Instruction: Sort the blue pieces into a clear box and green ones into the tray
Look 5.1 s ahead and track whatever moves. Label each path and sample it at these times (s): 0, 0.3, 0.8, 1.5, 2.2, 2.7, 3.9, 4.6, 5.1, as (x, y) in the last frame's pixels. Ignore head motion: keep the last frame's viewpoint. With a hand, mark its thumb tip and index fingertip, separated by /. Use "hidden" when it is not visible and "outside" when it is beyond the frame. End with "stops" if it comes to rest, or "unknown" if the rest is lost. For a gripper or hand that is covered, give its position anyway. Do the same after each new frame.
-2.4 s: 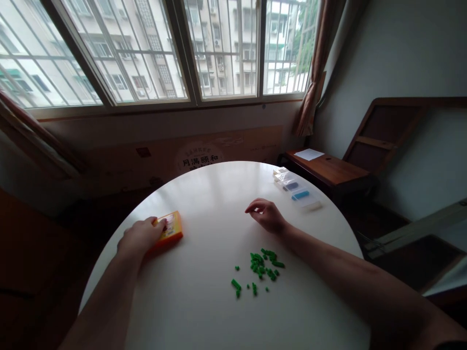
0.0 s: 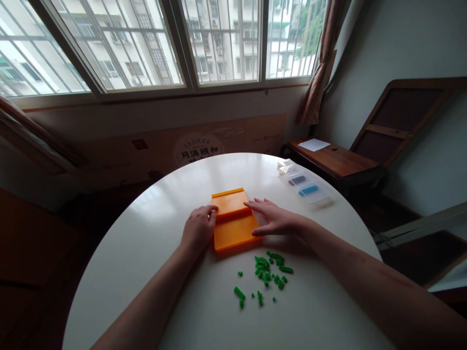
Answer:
orange plastic tray with hinged lid: (234, 222) (237, 228) stops
long green brick: (286, 269) (286, 269) (286, 269) (285, 267) (262, 239) (244, 241) (225, 238) (222, 236) (222, 236)
left hand: (215, 212)/(219, 210) (218, 222)/(220, 217) (222, 235)/(220, 216) (224, 237)/(223, 219) (229, 241)/(228, 225) (222, 242)/(227, 225) (218, 249)/(223, 231) stops
right hand: (253, 236)/(245, 204) (257, 244)/(247, 211) (275, 241)/(270, 234) (297, 265)/(300, 269) (266, 242)/(267, 245) (248, 237)/(245, 242) (232, 238)/(228, 241) stops

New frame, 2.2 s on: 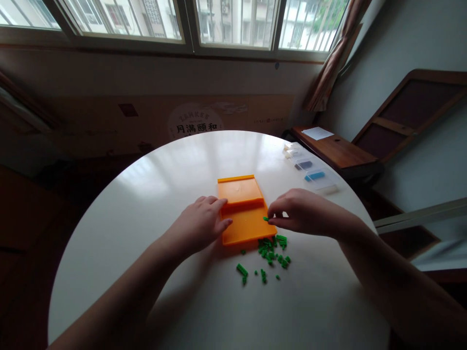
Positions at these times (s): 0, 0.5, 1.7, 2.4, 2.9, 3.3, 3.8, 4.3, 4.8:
long green brick: (266, 220) (245, 221) (225, 217) (222, 214) stops
left hand: (230, 220)/(228, 204) (223, 220)/(228, 203) (218, 227)/(224, 209) stops
right hand: (272, 223)/(272, 226) (250, 217)/(247, 222) (233, 217)/(229, 220) (231, 218)/(227, 220) (234, 216)/(227, 217) (232, 219)/(225, 223) (232, 218)/(225, 221) (252, 265)/(248, 274) (250, 274)/(258, 274)

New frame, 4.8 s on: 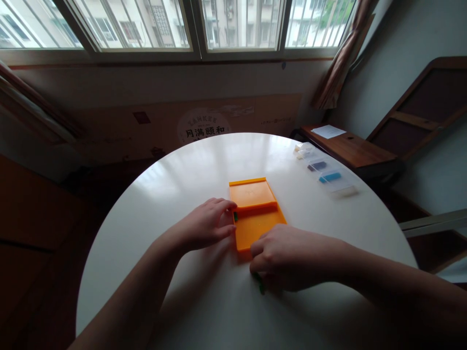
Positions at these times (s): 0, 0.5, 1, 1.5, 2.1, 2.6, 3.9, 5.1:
long green brick: (257, 277) (258, 222) (251, 220) (241, 217) stops
small green brick: hidden (299, 250) (299, 250) (299, 250) (299, 250) (299, 250) (297, 231) hidden
left hand: (234, 229)/(239, 210) (233, 227)/(238, 211) (233, 228)/(238, 211) (234, 229)/(239, 212) (234, 228)/(239, 211) (234, 228)/(239, 212) (231, 216)/(221, 219) (236, 225)/(220, 231)
right hand: (268, 280)/(277, 281) (266, 225)/(258, 223) (258, 225)/(255, 229) (250, 221)/(246, 223) (248, 221)/(242, 222) (249, 218)/(245, 222) (308, 226)/(306, 228) (276, 217)/(277, 220)

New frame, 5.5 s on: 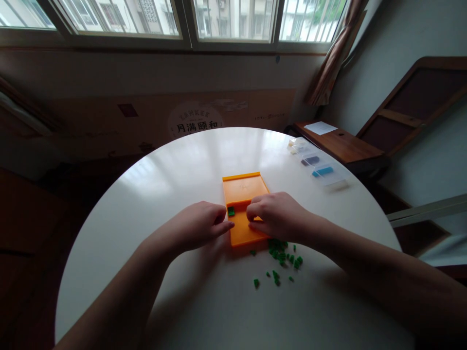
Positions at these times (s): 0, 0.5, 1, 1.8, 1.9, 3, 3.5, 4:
small green brick: hidden (243, 215) (237, 212) stops
small green brick: (295, 248) (295, 248) (295, 248) (295, 248) (295, 248) (295, 248) (293, 225) (286, 205)
right hand: (253, 224)/(258, 225) (246, 216)/(244, 218) (244, 212)/(240, 214) (241, 213)/(236, 213) (241, 213)/(235, 213) (242, 210)/(238, 212) (303, 223)/(298, 225) (290, 206)/(288, 210)

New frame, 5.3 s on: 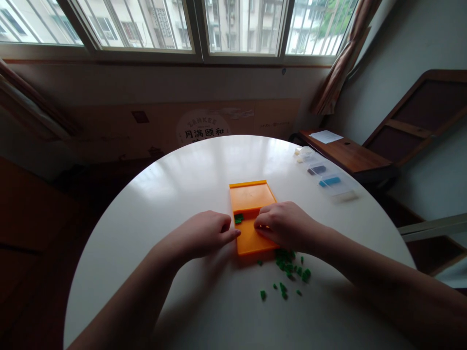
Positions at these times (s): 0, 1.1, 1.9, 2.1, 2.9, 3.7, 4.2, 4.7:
right hand: (260, 228)/(264, 234) (255, 222)/(249, 223) (253, 220)/(246, 219) (257, 217)/(248, 216) (306, 257)/(295, 264) (303, 256)/(303, 269) (296, 263)/(300, 277) (287, 261)/(294, 270)

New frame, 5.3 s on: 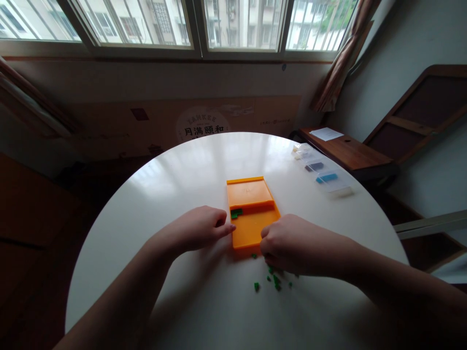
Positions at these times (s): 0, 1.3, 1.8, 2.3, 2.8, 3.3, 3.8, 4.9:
right hand: (270, 257)/(279, 263) (260, 225)/(257, 229) (289, 248)/(294, 259) (286, 255)/(291, 265) (275, 258)/(284, 266) (281, 256)/(285, 265) (278, 255)/(284, 264) (276, 260)/(282, 268)

